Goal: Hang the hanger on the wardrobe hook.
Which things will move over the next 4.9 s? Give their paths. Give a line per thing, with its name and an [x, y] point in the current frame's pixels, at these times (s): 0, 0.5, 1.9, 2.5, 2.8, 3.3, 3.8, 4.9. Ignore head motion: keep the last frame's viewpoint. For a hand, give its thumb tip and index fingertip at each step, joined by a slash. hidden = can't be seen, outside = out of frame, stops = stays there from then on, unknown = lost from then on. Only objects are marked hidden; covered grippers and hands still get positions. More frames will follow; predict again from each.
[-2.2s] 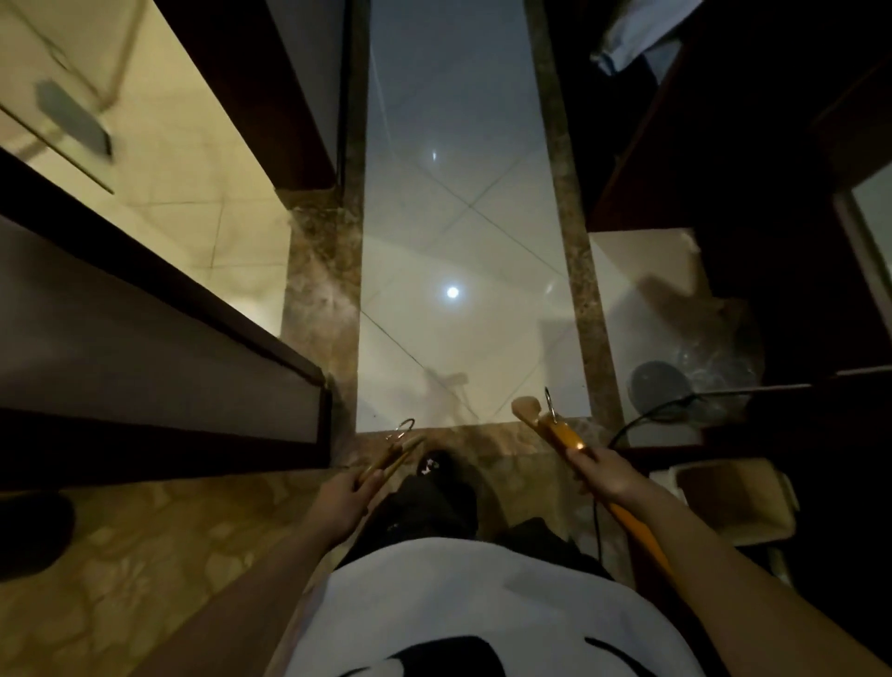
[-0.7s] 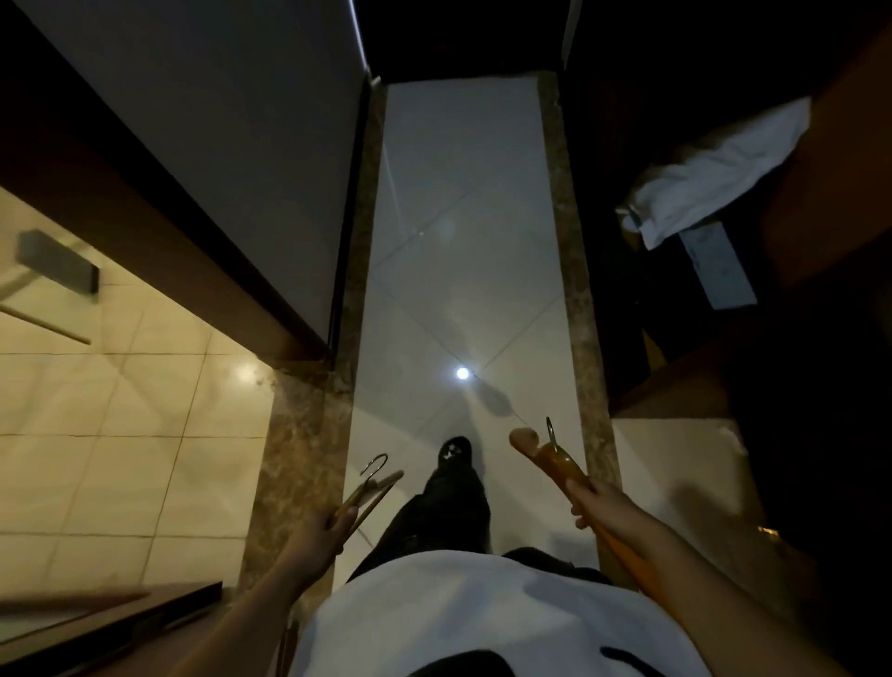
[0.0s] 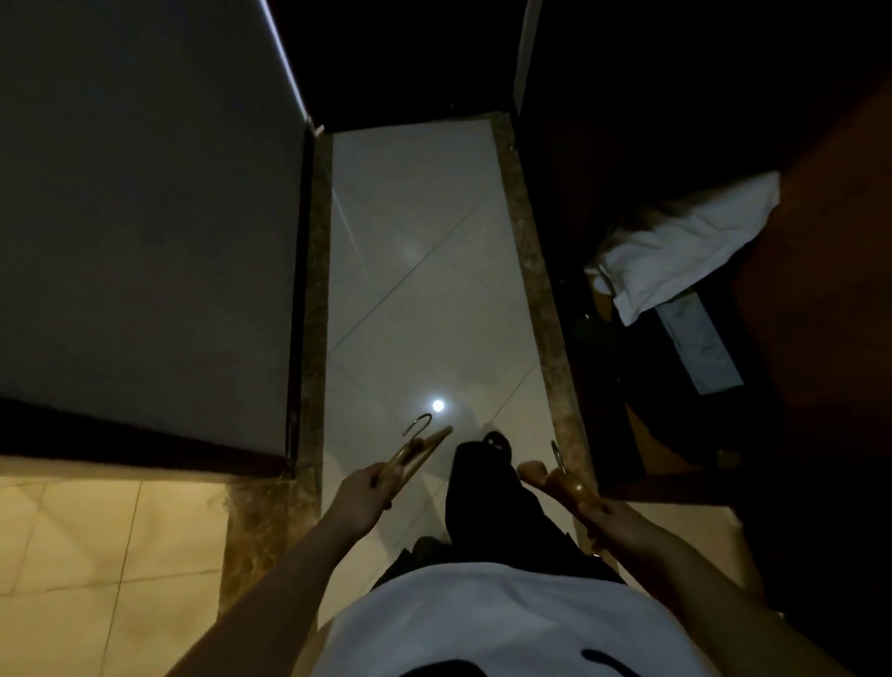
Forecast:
wide-shouldered wooden hanger: [574, 496] [601, 323] [724, 200] outside outside outside outside hidden
slim pale wooden hanger: [397, 468] [416, 311] [654, 66] outside outside outside outside outside
left hand: [400, 466]/[405, 484] [418, 306]/[420, 320] [663, 66]/[650, 79] outside outside outside outside unknown
right hand: [573, 492]/[575, 504] [593, 315]/[593, 338] [730, 173]/[727, 192] outside outside outside unknown

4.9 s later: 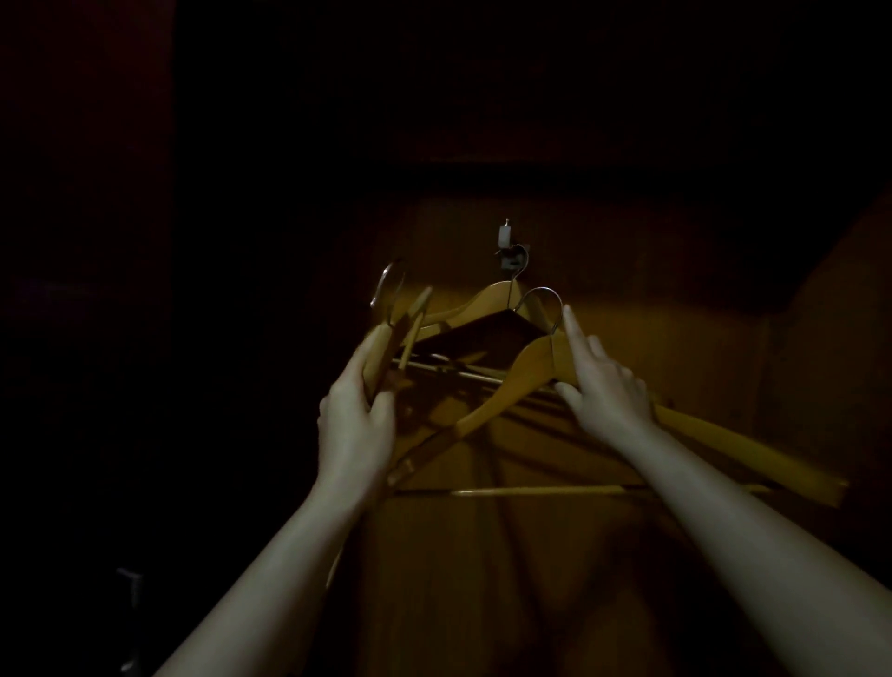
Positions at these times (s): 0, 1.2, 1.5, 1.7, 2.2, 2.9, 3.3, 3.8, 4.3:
wide-shouldered wooden hanger: [557, 377] [513, 292] [514, 306] [514, 307] [510, 306] [515, 293] stops
slim pale wooden hanger: [376, 370] [410, 304] [410, 322] [412, 326] [387, 337] [325, 326] [396, 322] [541, 295] [501, 300]
left hand: [386, 379]/[377, 316] [412, 333]/[414, 277] [423, 351]/[414, 298] [425, 358]/[416, 305] [389, 371]/[393, 312] [319, 355]/[335, 302] [386, 337]/[373, 270] [476, 317]/[477, 262] [456, 320]/[456, 283]
right hand: [553, 380]/[570, 299] [508, 295]/[529, 240] [511, 306]/[530, 273] [511, 308]/[528, 284] [494, 353]/[502, 303] [407, 354]/[392, 268] [461, 351]/[449, 251] [578, 340]/[579, 277] [532, 314]/[528, 276]

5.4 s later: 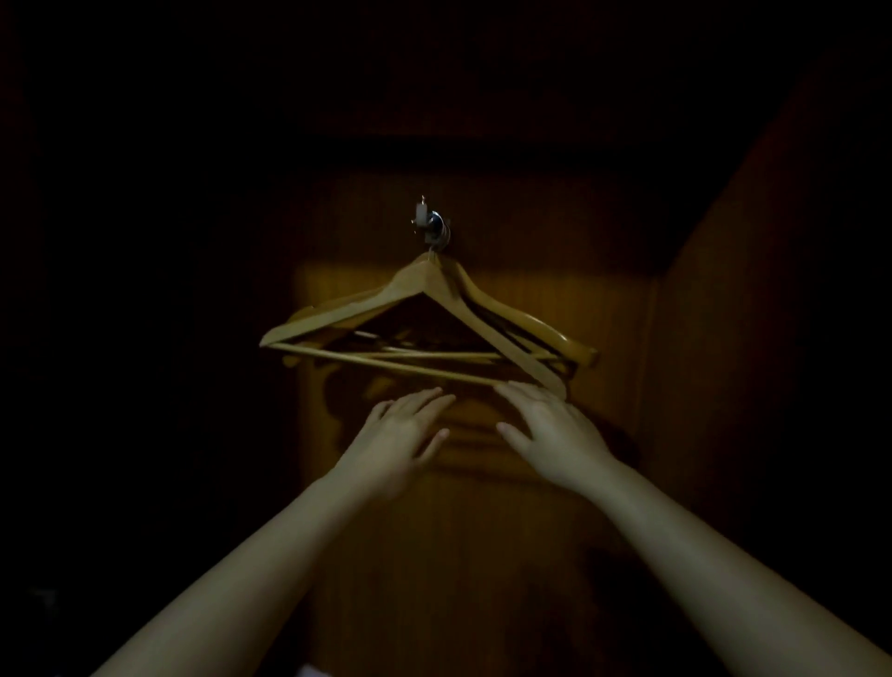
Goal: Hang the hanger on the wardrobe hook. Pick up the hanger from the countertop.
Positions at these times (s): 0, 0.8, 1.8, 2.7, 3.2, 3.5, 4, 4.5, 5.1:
left hand: [450, 427]/[456, 384] outside outside outside outside unknown
right hand: [493, 419]/[490, 374] outside unknown

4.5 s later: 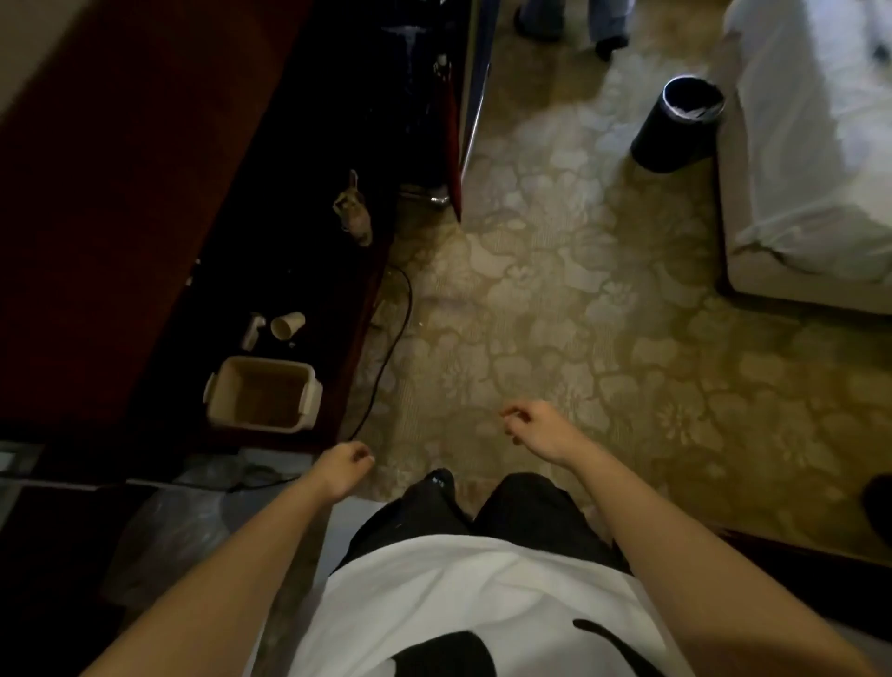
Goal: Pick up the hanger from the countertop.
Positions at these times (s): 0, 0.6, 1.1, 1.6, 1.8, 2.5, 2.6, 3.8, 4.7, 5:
left hand: [370, 458]/[372, 461] [529, 291]/[529, 302] [435, 152]/[428, 164] outside outside outside outside outside unknown
right hand: [507, 415]/[498, 415] [621, 272]/[616, 285] [470, 128]/[460, 138] outside outside outside outside outside outside outside

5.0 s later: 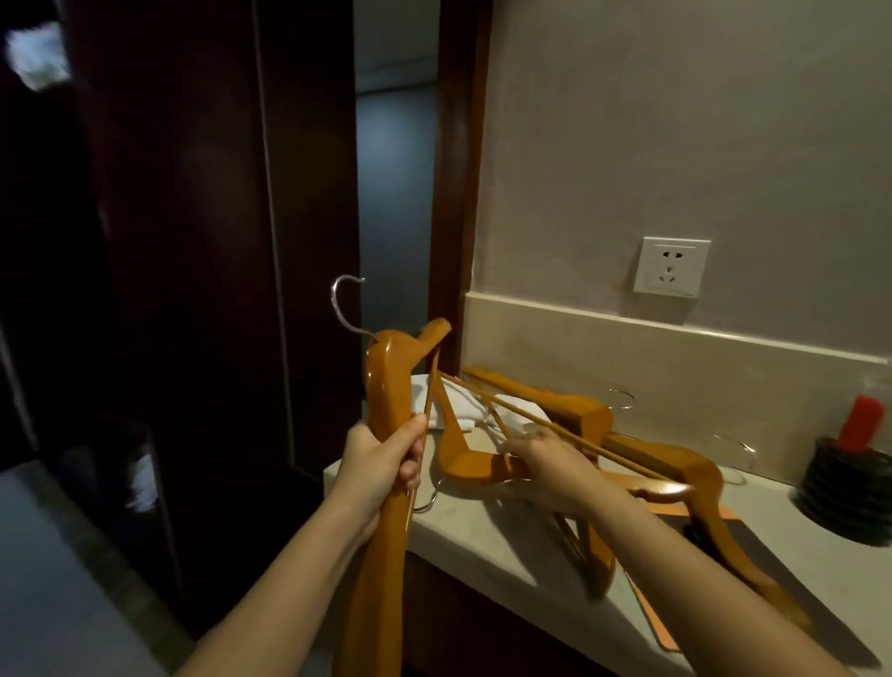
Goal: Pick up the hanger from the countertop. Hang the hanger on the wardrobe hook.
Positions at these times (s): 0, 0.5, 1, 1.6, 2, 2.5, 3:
thick orange wooden hanger: [393, 412] [394, 397] [373, 382] outside outside outside outside
notched orange wooden hanger: [502, 458] [516, 432] [549, 352] [289, 431] outside outside outside
left hand: [424, 416]/[428, 439] [425, 395]/[431, 399] [402, 372]/[410, 396] [22, 574]/[34, 622] outside outside outside
right hand: [499, 479]/[489, 444] [501, 436]/[490, 402] [526, 348]/[522, 318] [288, 459]/[281, 457] outside outside outside

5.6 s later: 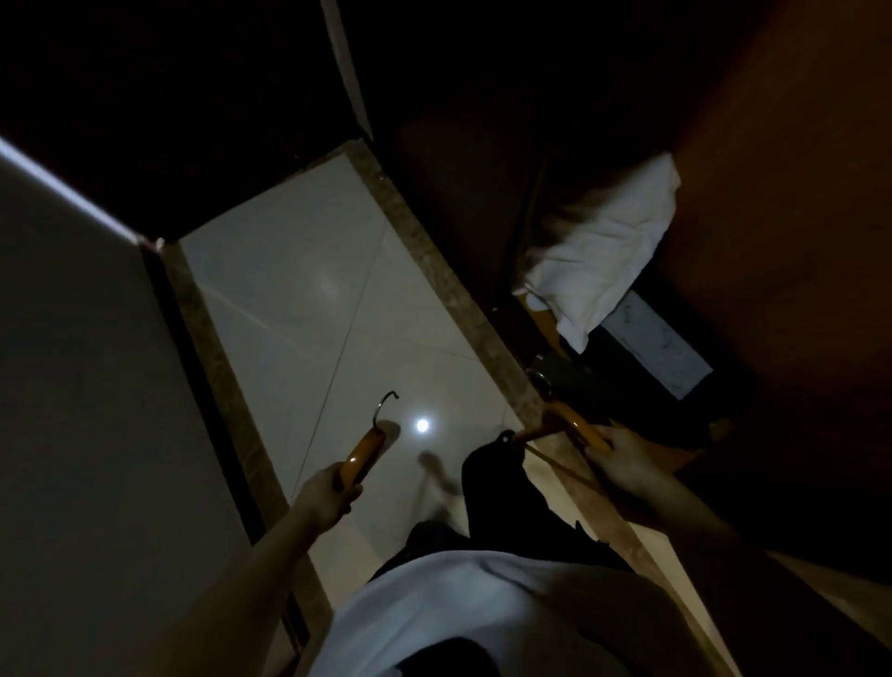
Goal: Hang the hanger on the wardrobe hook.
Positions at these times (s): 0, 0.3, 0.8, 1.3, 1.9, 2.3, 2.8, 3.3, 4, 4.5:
thick orange wooden hanger: [357, 463] [471, 328] [638, 178] outside hidden hidden hidden hidden outside outside
notched orange wooden hanger: [583, 430] [685, 352] [879, 223] outside hidden hidden hidden hidden hidden hidden
left hand: [357, 488]/[355, 477] [470, 345]/[469, 340] [627, 193]/[636, 171] outside unknown
right hand: [583, 448]/[576, 447] [691, 371]/[685, 373] [867, 228]/[882, 232] outside unknown

